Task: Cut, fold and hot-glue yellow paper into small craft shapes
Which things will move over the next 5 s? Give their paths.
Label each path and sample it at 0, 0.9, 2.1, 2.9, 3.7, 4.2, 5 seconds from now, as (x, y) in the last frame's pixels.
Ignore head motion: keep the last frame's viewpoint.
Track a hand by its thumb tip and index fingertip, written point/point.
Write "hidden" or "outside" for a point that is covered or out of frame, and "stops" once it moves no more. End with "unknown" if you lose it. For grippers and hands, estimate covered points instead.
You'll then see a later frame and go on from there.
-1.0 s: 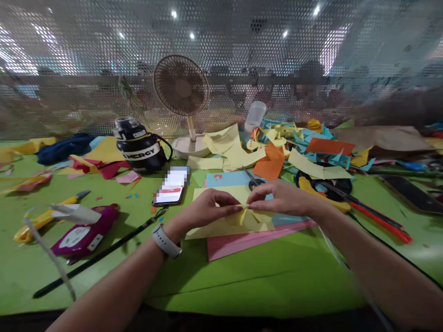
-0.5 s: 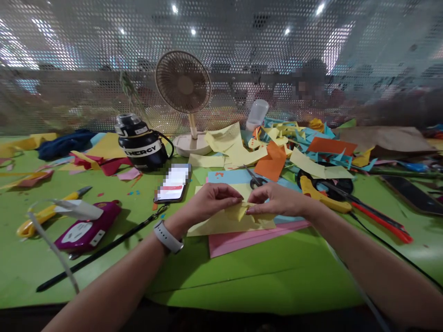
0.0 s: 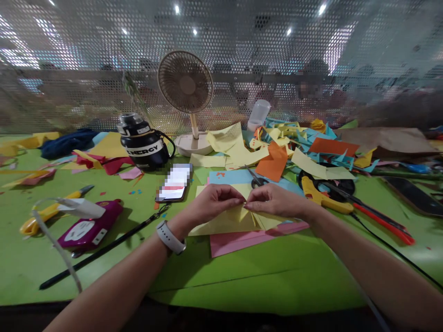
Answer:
small folded yellow paper piece: (249, 213) (245, 206) (249, 204) (249, 183) (238, 189) (232, 188) (232, 189)
left hand: (242, 203)/(244, 204) (239, 193)/(229, 205) (233, 204)/(229, 209) (241, 200)/(245, 193) (240, 187)/(239, 187) (232, 180)/(238, 184) (236, 185)/(238, 185)
right hand: (246, 210)/(250, 214) (246, 200)/(251, 205) (250, 197)/(256, 201) (251, 178)/(252, 182) (252, 189)/(243, 176) (245, 202)/(236, 204) (241, 190)/(242, 198)

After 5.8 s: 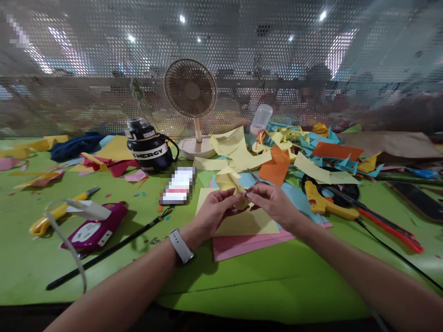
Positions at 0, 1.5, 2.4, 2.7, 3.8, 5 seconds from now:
small folded yellow paper piece: (237, 191) (231, 191) (229, 188) (228, 188) (234, 195) (233, 196)
left hand: (245, 197)/(247, 193) (243, 193)/(240, 197) (244, 192)/(243, 191) (240, 190)/(238, 188) (245, 199)/(242, 204) (245, 197)/(241, 202)
right hand: (244, 195)/(245, 200) (240, 203)/(243, 206) (240, 205)/(244, 202) (241, 204)/(243, 202) (245, 211)/(245, 214) (242, 208)/(244, 220)

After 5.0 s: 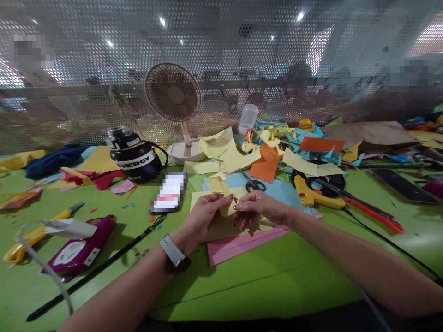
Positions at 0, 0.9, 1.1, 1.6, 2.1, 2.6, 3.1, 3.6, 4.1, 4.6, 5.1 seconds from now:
small folded yellow paper piece: (224, 197) (221, 196) (222, 195) (223, 196) (224, 195) (228, 189) (232, 191) (232, 188) (225, 195) (233, 195) (239, 209)
left hand: (236, 197)/(233, 203) (234, 192)/(229, 197) (234, 194)/(230, 198) (234, 194)/(230, 200) (235, 194)/(232, 201) (239, 200)/(237, 193) (238, 205)/(235, 197) (220, 182)/(220, 181) (226, 188)/(230, 187) (223, 190)/(226, 184) (211, 211)/(227, 199)
right hand: (234, 209)/(237, 220) (233, 203)/(234, 217) (229, 208)/(229, 219) (229, 215)/(232, 218) (231, 206)/(237, 210) (232, 198)/(241, 202) (235, 195)/(244, 199) (239, 201)/(246, 206) (240, 201)/(246, 203) (256, 198)/(250, 202) (275, 194)/(272, 193)

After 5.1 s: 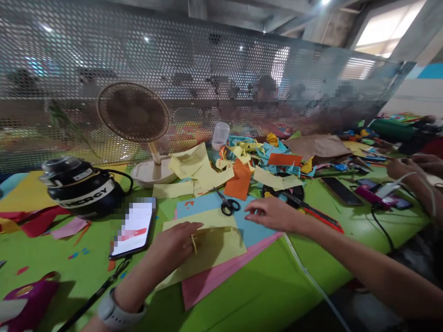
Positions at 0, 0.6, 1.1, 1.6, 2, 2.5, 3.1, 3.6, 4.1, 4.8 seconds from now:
small folded yellow paper piece: (215, 235) (212, 238) (213, 230) (211, 231) (212, 229) (213, 231) (196, 247) (195, 240) (206, 243) (197, 243)
yellow hot glue gun: (273, 197) (273, 197) (273, 197) (273, 197) (273, 197) (273, 197) (273, 197) (273, 197) (273, 197) (279, 210)
left hand: (185, 243)/(202, 225) (185, 248)/(198, 227) (197, 240)/(198, 232) (197, 243)/(200, 232) (197, 244)/(200, 234) (198, 246)/(200, 235) (186, 230)/(198, 216) (203, 251)/(187, 259) (197, 261)/(192, 256) (186, 265)/(184, 261)
right hand: (246, 219)/(245, 215) (294, 203)/(291, 205) (224, 216)/(217, 209) (192, 217)/(192, 198) (187, 216)/(191, 201) (212, 188)/(203, 189) (220, 203)/(211, 204) (199, 198)/(190, 200) (215, 195)/(215, 198) (287, 217)/(277, 204)

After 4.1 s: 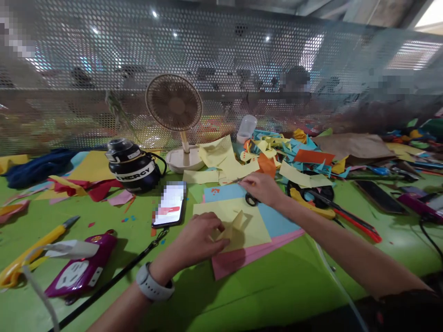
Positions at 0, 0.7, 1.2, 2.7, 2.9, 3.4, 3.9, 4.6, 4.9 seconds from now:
yellow hot glue gun: (308, 204) (306, 205) (313, 196) (254, 233) (253, 236) (252, 239) (255, 239) (254, 243) (252, 242)
left hand: (226, 241)/(221, 236) (216, 242)/(213, 239) (217, 238)/(219, 236) (222, 243)/(215, 231) (223, 245)/(214, 231) (223, 245)/(218, 233) (222, 244)/(212, 231) (222, 244)/(217, 232) (221, 245)/(219, 232)
right hand: (242, 184)/(242, 187) (314, 215)/(303, 202) (301, 206)/(299, 199) (251, 237)/(248, 232) (252, 237)/(247, 233) (252, 237)/(248, 234) (254, 236)/(248, 231) (255, 235)/(248, 233) (254, 237)/(248, 235)

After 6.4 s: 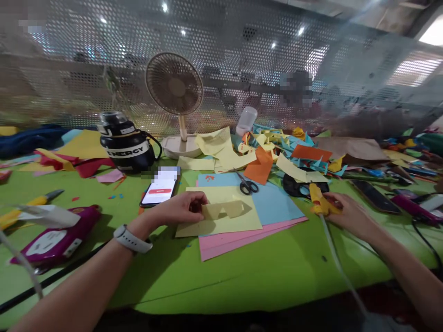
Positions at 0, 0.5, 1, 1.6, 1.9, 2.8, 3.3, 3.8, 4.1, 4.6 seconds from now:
yellow hot glue gun: (321, 202) (313, 202) stops
right hand: (321, 210)/(320, 196) (318, 199)/(315, 193) (243, 190)/(237, 180) (267, 208)/(262, 193) (241, 193)/(236, 182) (202, 185)/(205, 174) (216, 166)/(207, 168) (224, 176)/(211, 174) (225, 179)/(212, 176) (217, 198)/(202, 191)

